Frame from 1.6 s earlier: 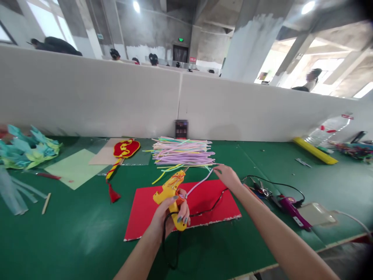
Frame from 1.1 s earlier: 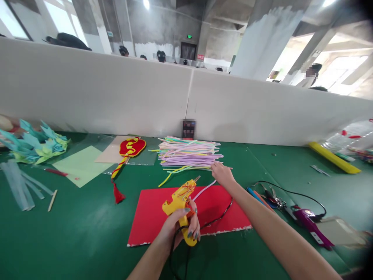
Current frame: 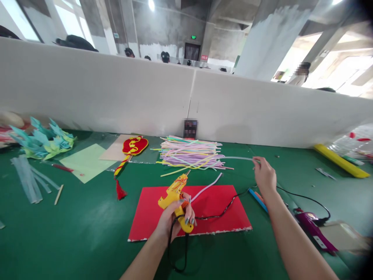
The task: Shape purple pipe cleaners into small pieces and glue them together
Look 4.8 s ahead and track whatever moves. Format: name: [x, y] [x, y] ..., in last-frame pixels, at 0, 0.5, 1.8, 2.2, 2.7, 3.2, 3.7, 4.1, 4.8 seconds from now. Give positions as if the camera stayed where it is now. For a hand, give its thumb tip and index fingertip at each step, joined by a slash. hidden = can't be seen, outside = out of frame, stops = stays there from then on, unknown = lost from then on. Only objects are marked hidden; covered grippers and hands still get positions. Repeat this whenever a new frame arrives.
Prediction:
yellow hot glue gun: [175, 194] [193, 166] [141, 136] [191, 148] [188, 146] [196, 150] [185, 142] [185, 145] [191, 156]
long translucent glue stick: [235, 158] [268, 162] hidden [245, 138] [252, 162] [246, 167] [241, 151] [250, 153] [271, 152]
left hand: [183, 200]/[188, 202] [205, 176]/[200, 164] [152, 141]/[150, 134] [190, 156]/[197, 151] [190, 155]/[194, 150] [200, 159]/[199, 154] [191, 154]/[190, 148] [188, 151]/[189, 146] [196, 163]/[194, 156]
right hand: [254, 162]/[252, 160] [238, 156]/[230, 167] unknown

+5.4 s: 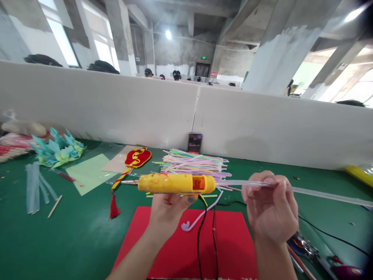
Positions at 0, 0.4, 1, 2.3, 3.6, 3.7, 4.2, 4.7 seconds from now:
yellow hot glue gun: [181, 184] [184, 181] [186, 183] [188, 179] [195, 182] [196, 180] [196, 181] [196, 184]
long translucent glue stick: [297, 190] [294, 194] [291, 186] [278, 175] [291, 201] [291, 194] [294, 183] [267, 192]
left hand: [196, 198]/[186, 183] [199, 195]/[193, 184] [201, 197]/[195, 188] [201, 190]/[196, 182] [197, 180]/[204, 189] [199, 182]/[204, 190] [206, 191]/[205, 185] [211, 196]/[208, 187]
right hand: [281, 183]/[268, 185] [278, 188]/[263, 190] [273, 183]/[259, 183] [261, 176]/[248, 177] [256, 189]/[249, 191] [261, 187]/[251, 190] [274, 180]/[260, 182] [241, 187]/[234, 183]

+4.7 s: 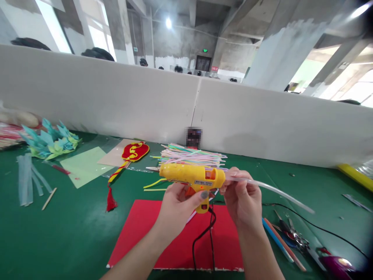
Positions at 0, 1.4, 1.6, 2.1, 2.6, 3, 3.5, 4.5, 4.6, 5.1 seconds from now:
yellow hot glue gun: [195, 178] [199, 189] [198, 186] [202, 182] [204, 184] [211, 195] [213, 202] [220, 206] [213, 198] [211, 197]
long translucent glue stick: [268, 187] [264, 171] [256, 173] [303, 185] [299, 181] [294, 226] [307, 232] [323, 210] [316, 232] [306, 235]
left hand: [210, 190]/[207, 182] [211, 197]/[211, 187] [212, 196]/[212, 188] [215, 194]/[218, 186] [217, 197]/[223, 193] [221, 211]/[224, 203] [224, 222]/[226, 207] [228, 226]/[229, 213] [225, 219]/[226, 210] [223, 215]/[224, 208]
right hand: [241, 182]/[234, 178] [244, 173]/[234, 186] [241, 172]/[232, 184] [244, 179]/[235, 180] [253, 187]/[239, 183] [245, 200]/[234, 189] [258, 201]/[234, 199] [258, 202]/[240, 205] [255, 204]/[236, 197] [243, 193]/[231, 197]

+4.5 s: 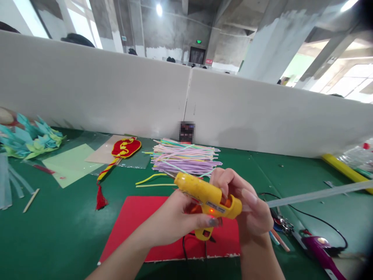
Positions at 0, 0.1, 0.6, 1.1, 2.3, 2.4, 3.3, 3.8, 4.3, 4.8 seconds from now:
yellow hot glue gun: [209, 199] [202, 191] [200, 191] [193, 178] [196, 177] [196, 178] [189, 176] [180, 163] [191, 166] [192, 168]
long translucent glue stick: [306, 198] [298, 219] [289, 222] [280, 201] [290, 174] [290, 175] [260, 165] [235, 169] [246, 169] [264, 168]
left hand: [216, 218]/[218, 205] [213, 211]/[215, 203] [211, 208]/[213, 200] [205, 192]/[207, 186] [202, 182]/[209, 197] [203, 183]/[208, 198] [203, 185]/[204, 176] [191, 171]/[191, 170] [194, 175]/[200, 175] [195, 178]/[200, 175]
right hand: [245, 193]/[227, 196] [242, 195]/[224, 189] [230, 185]/[219, 190] [224, 183]/[219, 171] [228, 172]/[223, 175] [227, 174]/[223, 177] [222, 165]/[216, 172] [213, 161]/[202, 162] [221, 159]/[211, 161] [225, 160]/[214, 165]

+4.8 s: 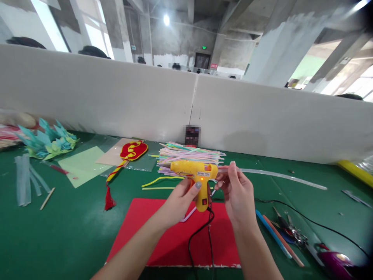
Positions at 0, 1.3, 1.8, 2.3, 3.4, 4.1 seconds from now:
yellow hot glue gun: [198, 172] [196, 167] [299, 155] [259, 188] [248, 193] [248, 193]
long translucent glue stick: [272, 174] [245, 172] outside [292, 189] [267, 180] [267, 180]
purple pipe cleaner with curled end: [192, 212] [192, 212] [192, 212] [192, 212] [192, 212] [205, 205]
left hand: [201, 183]/[206, 179] [196, 177]/[202, 167] outside/[253, 231] [280, 277]/[279, 248] unknown
right hand: [231, 165]/[220, 169] [212, 195]/[200, 194] [325, 188]/[293, 187] [270, 199]/[265, 201] [247, 211]/[240, 210] [195, 206]/[192, 212]

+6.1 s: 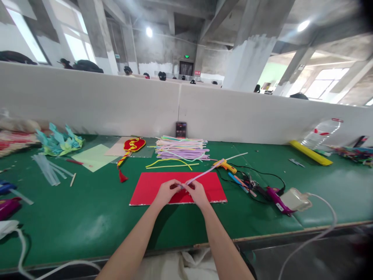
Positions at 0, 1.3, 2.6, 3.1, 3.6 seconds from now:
purple pipe cleaner with curled end: [202, 175] [203, 176] [204, 177] [201, 175] [193, 174]

